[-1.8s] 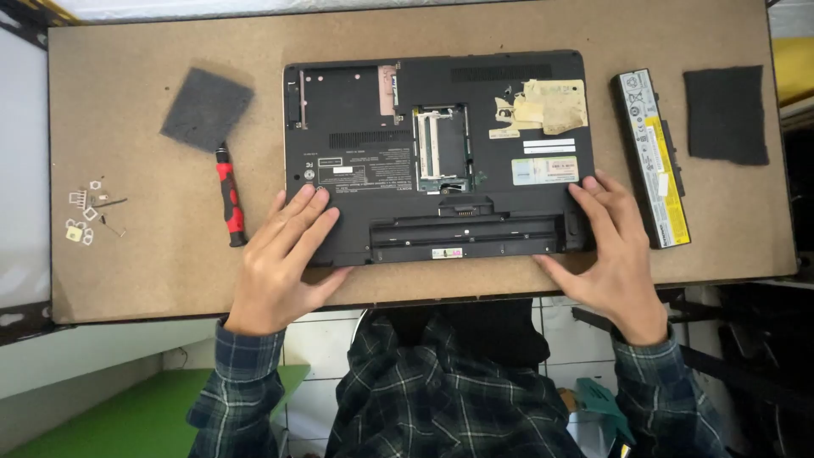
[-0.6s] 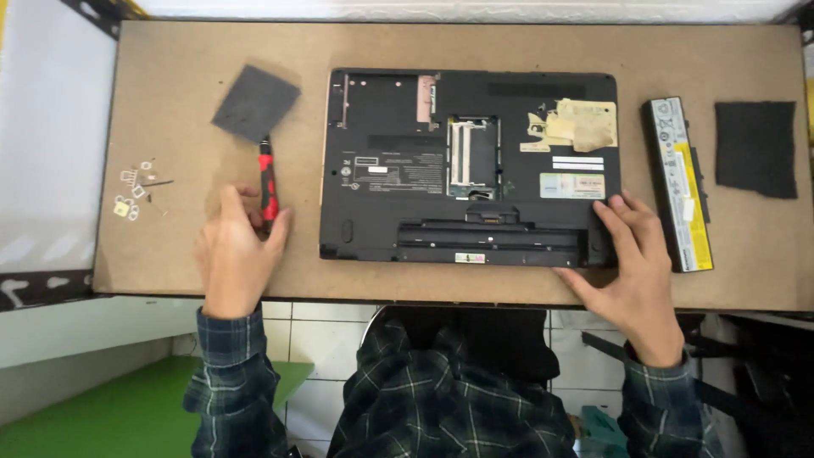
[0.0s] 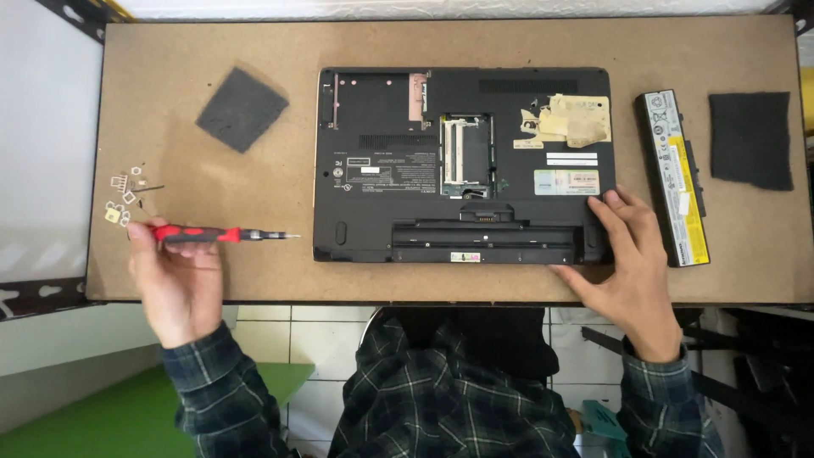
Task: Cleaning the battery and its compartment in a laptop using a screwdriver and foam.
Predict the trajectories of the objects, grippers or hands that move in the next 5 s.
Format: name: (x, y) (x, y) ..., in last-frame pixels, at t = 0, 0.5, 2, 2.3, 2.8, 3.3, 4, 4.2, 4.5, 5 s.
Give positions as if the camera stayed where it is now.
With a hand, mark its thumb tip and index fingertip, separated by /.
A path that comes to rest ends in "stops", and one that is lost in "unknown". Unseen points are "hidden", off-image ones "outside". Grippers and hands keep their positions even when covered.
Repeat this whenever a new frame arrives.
red and black screwdriver: (219, 234) (198, 205) (205, 214) (203, 216) (202, 215) (191, 206) (409, 74) (406, 72) (415, 68) (467, 108)
left hand: (135, 228)/(152, 229) (165, 199)/(181, 195) (183, 196)/(190, 197) (185, 198)/(189, 196) (190, 200)/(191, 195) (175, 180)/(179, 186) (416, 104)/(410, 101) (423, 101)/(416, 91) (428, 91)/(424, 67) (460, 120)/(455, 112)
right hand: (557, 267)/(596, 200) (558, 265)/(595, 198) (583, 250)/(611, 198) stops

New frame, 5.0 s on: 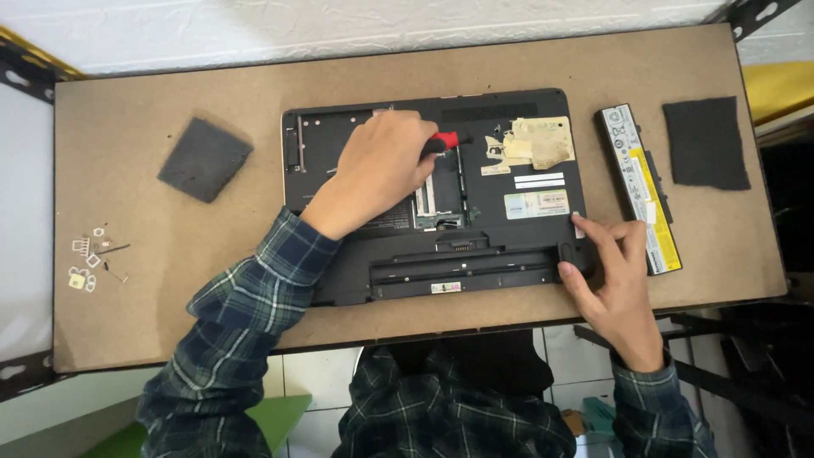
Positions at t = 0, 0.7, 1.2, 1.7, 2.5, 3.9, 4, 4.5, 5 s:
red and black screwdriver: (431, 144) (444, 149) (457, 152) (456, 151) (454, 153) (351, 108) (280, 79) (275, 117) (279, 119)
thin black foam sheet: (706, 142) (706, 142) (706, 142) (706, 142) (706, 142) (427, 124) (357, 88) (302, 90) (311, 96)
left hand: (426, 156)/(420, 148) (440, 157)/(439, 147) (435, 158)/(437, 151) (436, 161)/(441, 146) (436, 167)/(445, 143) (404, 120)/(401, 86) (338, 76)/(312, 56) (300, 99)/(287, 88) (308, 104)/(307, 103)
right hand: (561, 267)/(576, 221) (561, 269)/(577, 222) (564, 267)/(578, 221) (592, 252)/(593, 218) (589, 251)/(588, 217) (445, 170)/(440, 115) (488, 121)/(490, 69) (496, 100)/(507, 69) (499, 97)/(507, 73)

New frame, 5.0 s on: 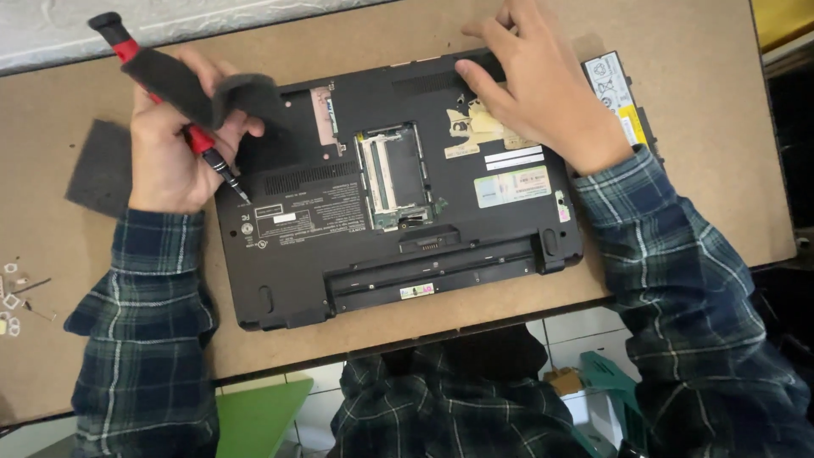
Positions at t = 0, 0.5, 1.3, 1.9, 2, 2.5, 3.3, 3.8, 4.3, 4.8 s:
red and black screwdriver: (182, 122) (195, 124) (323, 181) (501, 26) (511, 19) (500, 21) (532, 41) (545, 10) (532, 0) (532, 1)
thin black foam sheet: (210, 92) (240, 76) (360, 99) (262, 56) (263, 52) (344, 72) (278, 107) (227, 84) stops
left hand: (218, 98)/(215, 98) (242, 113)/(224, 98) (363, 138)/(349, 104) (248, 80)/(221, 45) (243, 70)/(192, 44) (275, 111)/(287, 75) (263, 82)/(291, 72) (235, 106)/(260, 72) (242, 77)/(231, 48) (243, 80)/(233, 54)
right hand: (462, 63)/(470, 30) (466, 59)/(473, 17) (400, 220)/(350, 186) (502, 34)/(481, 61) (509, 27)/(491, 54) (501, 31)/(491, 66) (525, 11)/(535, 34) outside/(523, 19) outside/(507, 24) outside/(502, 10)

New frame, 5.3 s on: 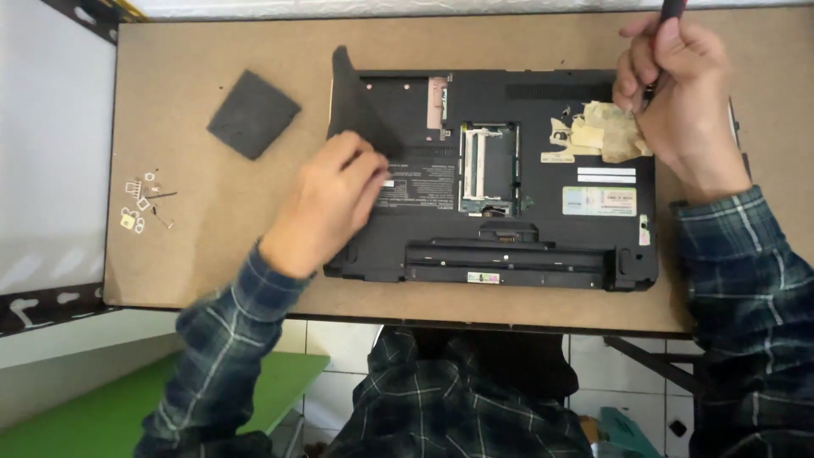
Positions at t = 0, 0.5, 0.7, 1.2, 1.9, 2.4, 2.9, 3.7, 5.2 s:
thin black foam sheet: (359, 114) (327, 116) (365, 194) (392, 163) (429, 175) (466, 194) (481, 203) (359, 236) (325, 199)
left hand: (381, 170)/(379, 170) (350, 147)/(363, 150) (400, 218)/(405, 223) (426, 171)/(431, 178) (415, 160)/(422, 151) (473, 215)/(502, 216) (473, 207)/(502, 192) (341, 289)/(397, 257) (315, 200)/(322, 169)
right hand: (668, 21)/(629, 38) (666, 22)/(628, 39) (665, 25)/(626, 41) (658, 26)/(622, 42) (655, 29)/(621, 43) (656, 33)/(621, 46) (657, 31)/(621, 47) (653, 32)/(619, 46) (641, 38)/(608, 51)

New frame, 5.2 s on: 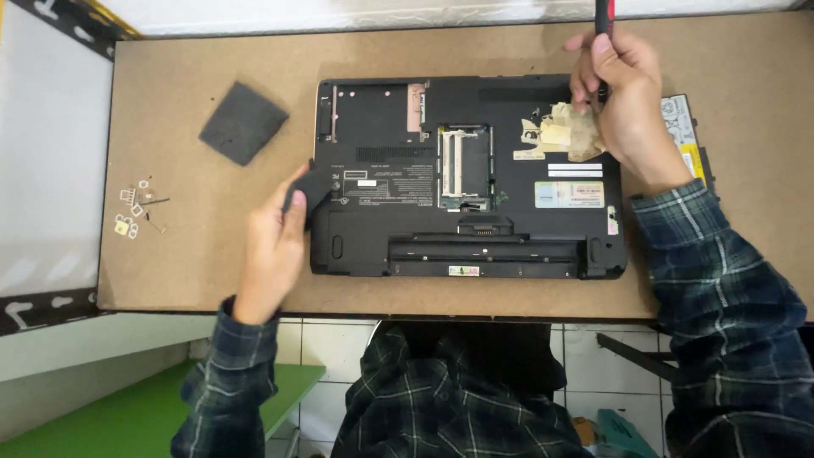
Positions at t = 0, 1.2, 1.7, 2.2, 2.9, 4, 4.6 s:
red and black screwdriver: (603, 41) (605, 40) (623, 34) (630, 30) stops
thin black foam sheet: (310, 192) (426, 172) (499, 156) (548, 150) (597, 194) (462, 276) (535, 281)
left hand: (300, 192)/(308, 165) (389, 186)/(424, 182) (475, 160)/(508, 152) (537, 178)/(551, 181) (582, 242)/(616, 225) (459, 281)/(472, 264) (546, 299)/(565, 281)
right hand: (596, 37)/(569, 50) (598, 39)/(571, 52) (624, 23)/(588, 37) (632, 16)/(597, 31) stops

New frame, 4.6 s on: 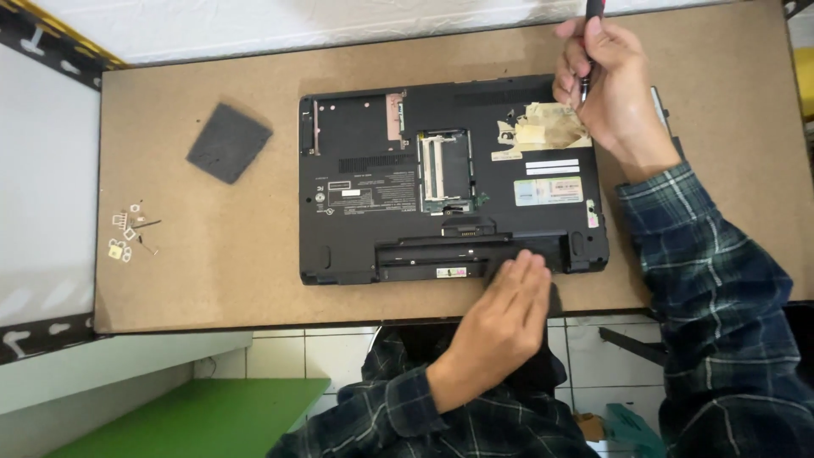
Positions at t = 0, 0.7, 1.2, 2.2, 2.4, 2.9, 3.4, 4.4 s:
thin black foam sheet: (521, 277) (422, 281) (489, 304) (448, 223) (403, 211) (392, 191) (421, 168) (571, 201)
left hand: (533, 295)/(550, 276) (430, 302)/(433, 276) (469, 302)/(506, 295) (456, 274)/(488, 238) (363, 262)/(406, 201) (398, 231)/(425, 181) (445, 205)/(460, 182) (585, 260)/(619, 221)

